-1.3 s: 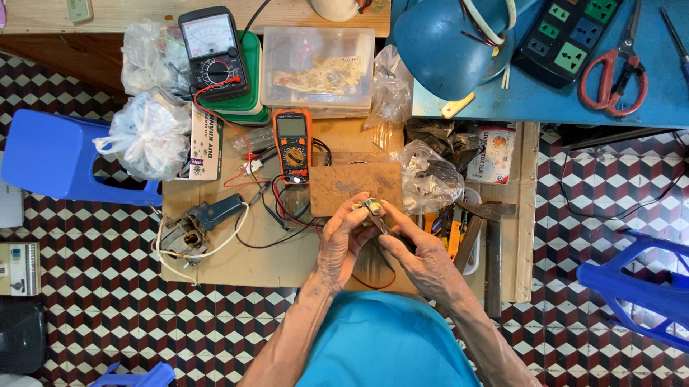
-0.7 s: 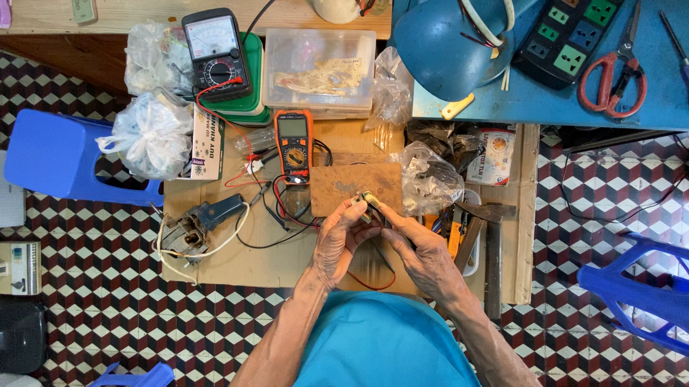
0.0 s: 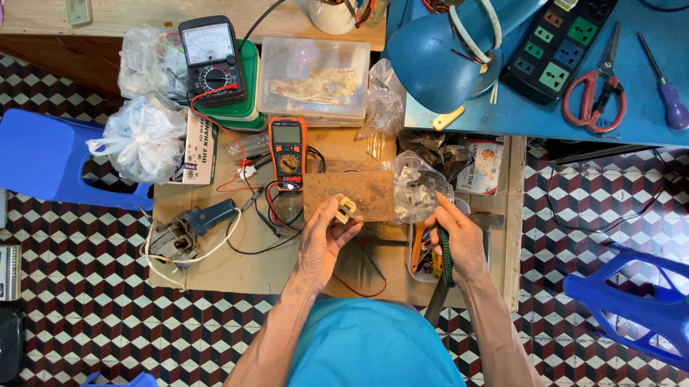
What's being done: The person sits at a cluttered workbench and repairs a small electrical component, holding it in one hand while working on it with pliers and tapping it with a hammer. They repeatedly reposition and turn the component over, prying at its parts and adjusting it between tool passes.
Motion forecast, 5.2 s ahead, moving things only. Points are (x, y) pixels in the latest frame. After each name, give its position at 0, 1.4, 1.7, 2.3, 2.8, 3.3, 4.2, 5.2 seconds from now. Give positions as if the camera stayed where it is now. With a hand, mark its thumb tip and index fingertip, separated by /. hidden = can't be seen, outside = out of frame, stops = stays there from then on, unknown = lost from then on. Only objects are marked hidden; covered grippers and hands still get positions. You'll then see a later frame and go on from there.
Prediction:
small yellow transformer: (344, 209) (364, 205) (363, 205) (362, 205) (368, 206) (373, 207) (371, 205) (357, 199)
green-handled utility knife: (445, 249) (396, 264) (394, 264) (396, 268) (398, 266) (401, 268) (399, 267) (387, 257)
left hand: (330, 205)/(342, 199) (360, 218)/(358, 192) (360, 221)/(354, 188) (364, 222)/(348, 183) (368, 222)/(353, 184) (374, 223)/(359, 186) (372, 223)/(359, 184) (357, 211)/(352, 186)
right hand: (440, 210)/(435, 194) (388, 232)/(376, 208) (383, 234)/(374, 211) (387, 232)/(377, 209) (393, 232)/(379, 210) (399, 235)/(386, 211) (394, 236)/(383, 213) (375, 222)/(369, 207)

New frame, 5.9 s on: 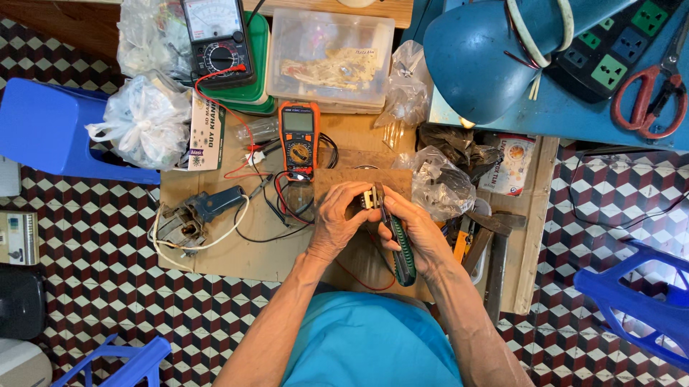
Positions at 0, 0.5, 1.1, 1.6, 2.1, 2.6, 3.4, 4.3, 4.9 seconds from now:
green-handled utility knife: (398, 242) (399, 243) (403, 243) (414, 237) (416, 235) (416, 238) (404, 247) (401, 262) (399, 259)
left hand: (370, 211)/(366, 185) (370, 211)/(367, 186) (371, 213)/(369, 189) (373, 210)/(372, 186) (372, 209)/(372, 185) (375, 208)/(373, 186) (374, 216)/(371, 189) (356, 212)/(361, 182) (351, 201)/(364, 177)
right hand: (391, 199)/(377, 183) (391, 198)/(377, 185) (388, 200)/(379, 187) (391, 197)/(383, 185) (397, 191)/(384, 182) (393, 191)/(383, 198) (399, 206)/(386, 193) (403, 228)/(387, 203) (397, 227)/(383, 203)

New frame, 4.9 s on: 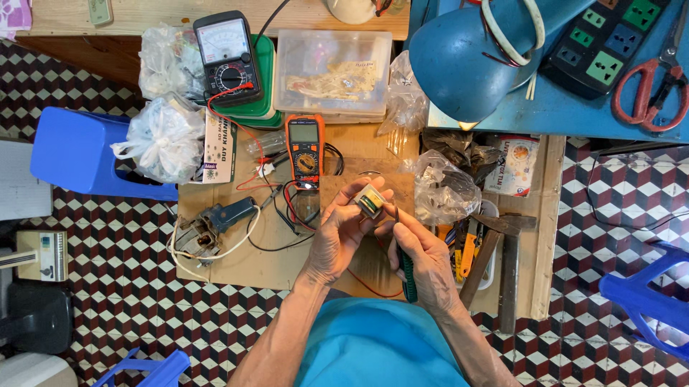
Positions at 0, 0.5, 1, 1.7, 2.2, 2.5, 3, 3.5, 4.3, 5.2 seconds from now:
small yellow transformer: (369, 201) (370, 199) (360, 199) (362, 201) (371, 206) (377, 204) (380, 208) stops
green-handled utility knife: (406, 260) (403, 256) (397, 255) (396, 255) (396, 259) (406, 249) (419, 253) (407, 254) stops
left hand: (355, 204)/(368, 181) (353, 198)/(365, 181) (342, 198)/(354, 183) (343, 198)/(355, 183) (369, 218)/(360, 182) (377, 229)/(371, 181) (383, 223)/(378, 193) (381, 225)/(374, 198) stops
right hand: (402, 229)/(388, 206) (398, 217)/(382, 202) (386, 219)/(383, 196) (390, 211)/(382, 213) (395, 208)/(383, 219) (386, 215)/(378, 202) (405, 212)/(403, 194) (401, 213)/(398, 200) (400, 210)/(383, 199) (393, 211)/(384, 200)

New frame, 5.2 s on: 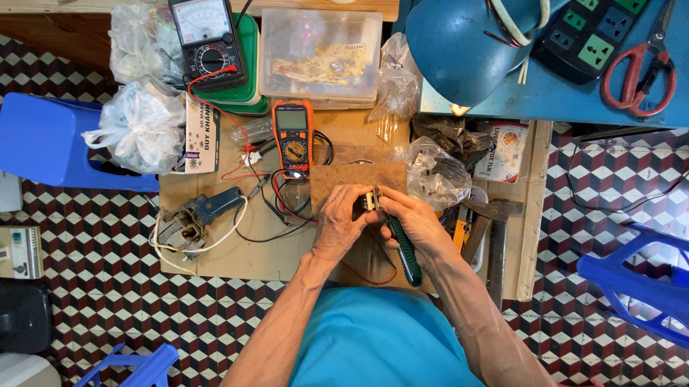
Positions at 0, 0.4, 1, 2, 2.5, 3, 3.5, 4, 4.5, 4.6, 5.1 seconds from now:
small yellow transformer: (370, 201) (371, 201) (374, 196) (376, 190) (373, 223) (357, 222) (358, 219) (365, 207) stops
green-handled utility knife: (402, 243) (408, 248) (452, 236) (439, 264) (383, 266) (367, 264) (372, 255) (384, 235) stops
left hand: (372, 213)/(369, 189) (379, 212)/(371, 191) (374, 206)/(369, 187) (377, 204)/(369, 179) (370, 237)/(366, 206) (356, 239)/(351, 211) (352, 231)/(352, 209) (361, 220)/(362, 200) (362, 211)/(370, 196) stops
right hand: (385, 199)/(375, 187) (385, 198)/(386, 184) (444, 187)/(434, 172) (444, 224)/(434, 205) (370, 266)/(395, 215) (360, 265)/(373, 219) (362, 257)/(377, 214) (371, 238)/(377, 202) (377, 234)/(383, 200) (377, 234)/(382, 199) (375, 243)/(379, 205)

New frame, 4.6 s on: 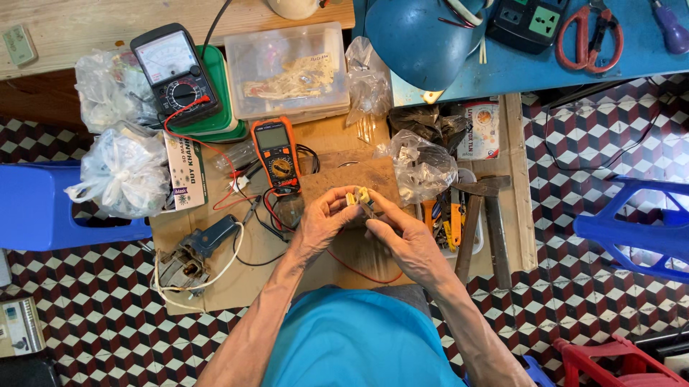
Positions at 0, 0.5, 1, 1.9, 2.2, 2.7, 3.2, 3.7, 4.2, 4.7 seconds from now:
small yellow transformer: (358, 198) (354, 199) (354, 204) (358, 213) (358, 211) (340, 199) (345, 209) (351, 207) (354, 195) (356, 196)
green-handled utility knife: (381, 224) (378, 227) (379, 229) (386, 235) (383, 229) (442, 229) (429, 192) (420, 226) (425, 257) (404, 262)
left hand: (355, 208)/(358, 190) (354, 213)/(356, 189) (352, 213)/(358, 196) (338, 207)/(357, 210) (339, 203)/(357, 209) (324, 194)/(340, 196) (329, 203)/(348, 204) (334, 203)/(354, 199) (347, 202)/(354, 178) (352, 212)/(355, 177)
right hand: (373, 226)/(371, 192) (373, 235)/(369, 198) (375, 238)/(370, 202) (370, 243)/(369, 206) (379, 234)/(369, 211) (436, 189)/(435, 173) (417, 185)/(426, 165) (416, 234)/(412, 218) (425, 212)/(413, 195) (400, 230)/(394, 198)

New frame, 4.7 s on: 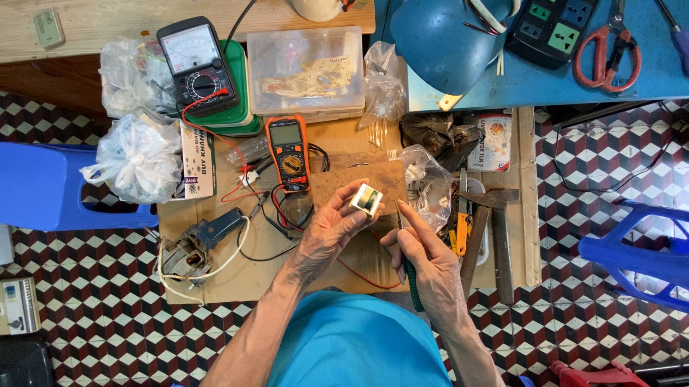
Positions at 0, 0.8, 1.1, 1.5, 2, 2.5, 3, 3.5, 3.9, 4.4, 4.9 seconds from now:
green-handled utility knife: (410, 269) (410, 269) (409, 267) (406, 266) (404, 232) (399, 221) (399, 253) stops
left hand: (362, 215)/(367, 182) (365, 226)/(368, 190) (364, 223)/(366, 186) (364, 223)/(363, 187) (366, 236)/(364, 193) (365, 214)/(370, 188) (367, 220)/(363, 193) stops
right hand: (408, 237)/(403, 204) (407, 235)/(402, 208) (407, 232)/(400, 205) (403, 222)/(395, 203) (371, 226)/(376, 208) (376, 229)/(379, 188) (393, 211)/(387, 195) (385, 211)/(375, 200) stops

